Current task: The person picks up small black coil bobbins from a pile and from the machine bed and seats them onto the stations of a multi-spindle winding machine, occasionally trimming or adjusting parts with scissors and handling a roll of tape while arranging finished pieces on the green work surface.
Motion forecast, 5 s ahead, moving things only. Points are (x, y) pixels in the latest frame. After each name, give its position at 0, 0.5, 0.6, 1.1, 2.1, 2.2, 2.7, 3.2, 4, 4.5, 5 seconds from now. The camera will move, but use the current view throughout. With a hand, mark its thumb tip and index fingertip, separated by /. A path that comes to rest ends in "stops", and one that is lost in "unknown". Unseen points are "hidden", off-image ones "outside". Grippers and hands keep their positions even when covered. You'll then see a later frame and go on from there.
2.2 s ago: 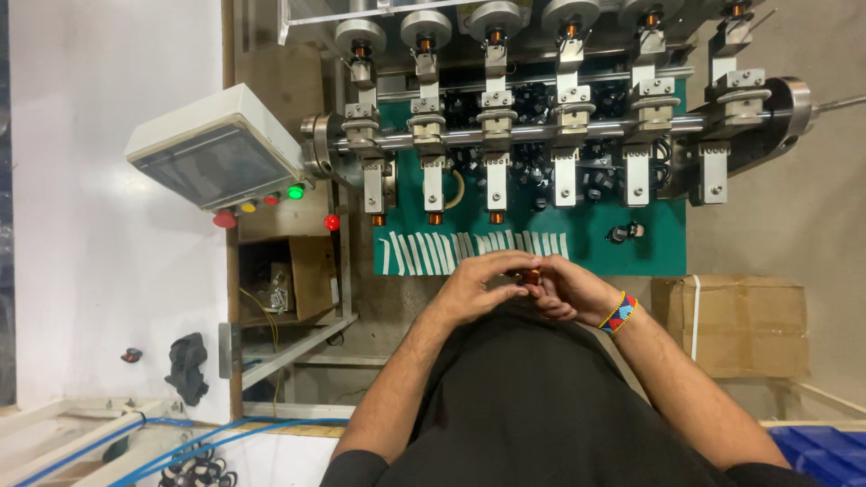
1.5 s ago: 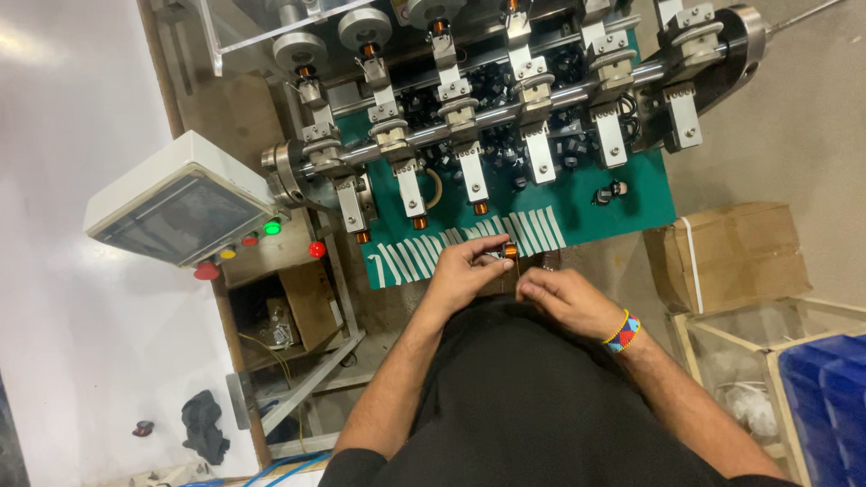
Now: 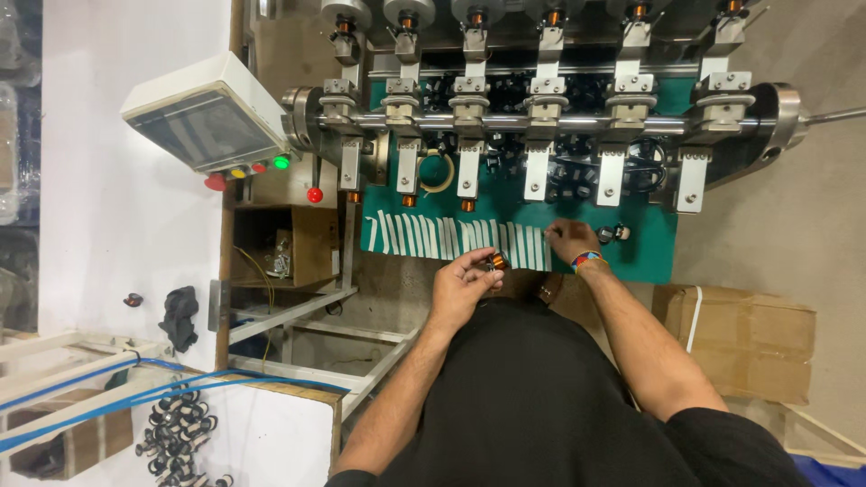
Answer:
black bobbin with copper coil: (495, 261) (483, 253) (486, 256) (484, 257) (533, 279) (536, 279) (578, 242) stops
black bobbin with copper coil: (467, 206) (467, 206) (467, 206) (467, 206) (467, 206) (467, 206) (467, 206) (468, 232) (469, 237) (519, 240) (478, 266)
white tape strip: (547, 249) (498, 277) (499, 280) (490, 260) (531, 275) (535, 277) (556, 259) (578, 240) stops
left hand: (497, 275)/(492, 251) (489, 269)/(491, 234) (487, 272)/(495, 241) (474, 259)/(487, 247) (534, 276)/(523, 245) (532, 274)/(519, 261) (452, 190)/(450, 185) (488, 242)/(494, 246) (478, 246)/(487, 229) (513, 252)/(511, 227) (482, 276)/(473, 256)
right hand: (542, 230)/(545, 227) (496, 256)/(498, 237) (499, 265)/(505, 240) (509, 273)/(505, 268) (539, 289)/(539, 273) (544, 285)/(547, 274) (567, 245)/(572, 240) (489, 204)/(479, 212) (508, 268)/(503, 276) (513, 279)/(511, 291) (537, 232)/(538, 224)

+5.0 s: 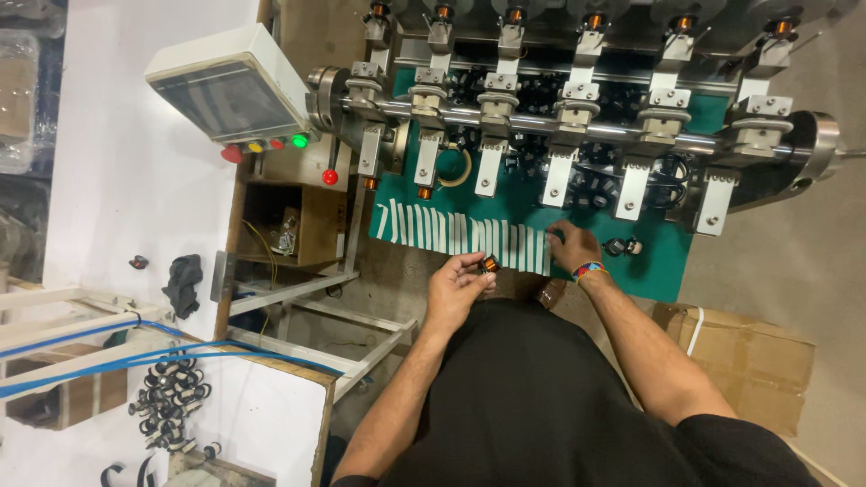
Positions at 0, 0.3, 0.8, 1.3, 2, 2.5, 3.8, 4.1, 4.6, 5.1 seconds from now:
black bobbin with copper coil: (489, 265) (482, 253) (478, 250) (483, 257) (527, 262) (600, 268) (601, 253) stops
black bobbin with copper coil: (425, 192) (425, 192) (425, 192) (425, 192) (425, 192) (420, 181) (454, 237) (476, 246) (527, 244) (487, 262)
white tape strip: (548, 252) (511, 277) (503, 270) (497, 261) (531, 264) (602, 268) (602, 255) stops
left hand: (489, 276)/(483, 254) (493, 266)/(484, 232) (495, 264)/(501, 237) (485, 254)/(504, 251) (526, 276)/(520, 227) (441, 175)/(430, 157) (460, 252)/(467, 225) (475, 256)/(490, 238) (519, 256)/(520, 231) (489, 276)/(485, 252)
right hand: (548, 237)/(551, 229) (526, 271)/(525, 263) (509, 282)/(513, 273) (516, 262)/(518, 250) (535, 277)/(534, 258) (593, 267)/(608, 258) (489, 242)/(474, 270) (502, 264)/(498, 269) (517, 281)/(516, 291) (540, 235)/(541, 230)

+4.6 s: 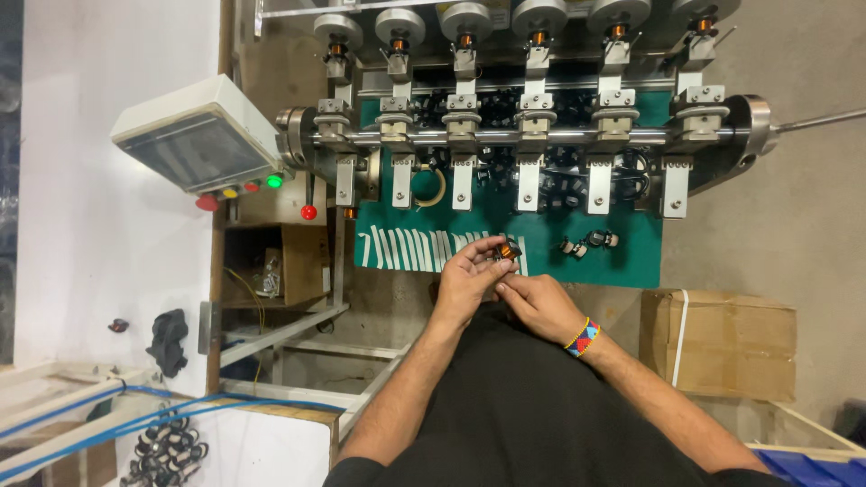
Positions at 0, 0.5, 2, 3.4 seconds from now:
black bobbin with copper coil: (506, 250) (472, 274) (472, 269) (546, 253)
white tape strip: (522, 256) (521, 255) (478, 269) hidden
left hand: (501, 263)/(498, 239) (476, 287)/(468, 264) (472, 269)/(483, 251) (332, 191)/(335, 185)
right hand: (503, 287)/(503, 298) (518, 241)/(518, 236) (497, 262)/(498, 246) (538, 254)/(549, 246)

